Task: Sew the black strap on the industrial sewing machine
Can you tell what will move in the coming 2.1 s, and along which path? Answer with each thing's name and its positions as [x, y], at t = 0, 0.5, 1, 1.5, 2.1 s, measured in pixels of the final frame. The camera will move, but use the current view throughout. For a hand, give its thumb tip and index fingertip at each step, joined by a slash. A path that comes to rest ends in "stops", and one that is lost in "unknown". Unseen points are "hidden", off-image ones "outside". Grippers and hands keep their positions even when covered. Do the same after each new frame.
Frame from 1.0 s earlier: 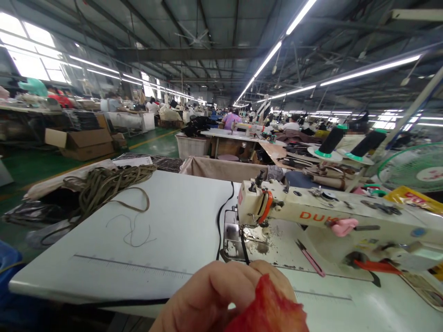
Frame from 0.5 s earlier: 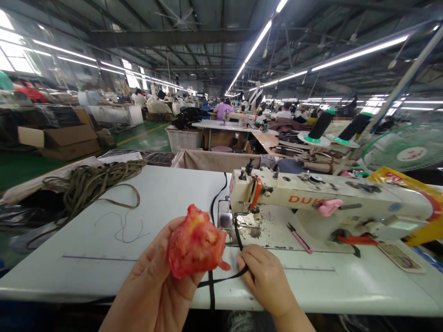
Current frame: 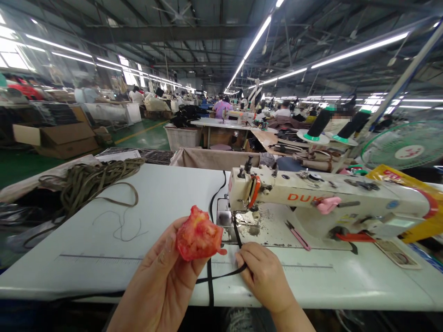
partly eaten red tomato: [199, 236] [202, 237] [213, 243] [224, 260] [218, 261]
left hand: [183, 234]/[187, 218] [187, 235]/[190, 223] [194, 236]/[201, 227] [203, 249]/[211, 236] [198, 248]/[205, 234]

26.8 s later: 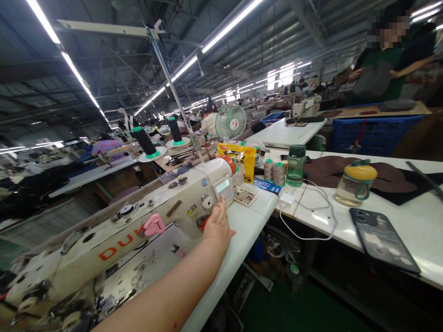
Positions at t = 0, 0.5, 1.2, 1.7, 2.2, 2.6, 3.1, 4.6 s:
left hand: [232, 229]/[225, 207] [233, 230]/[226, 207] outside outside unknown

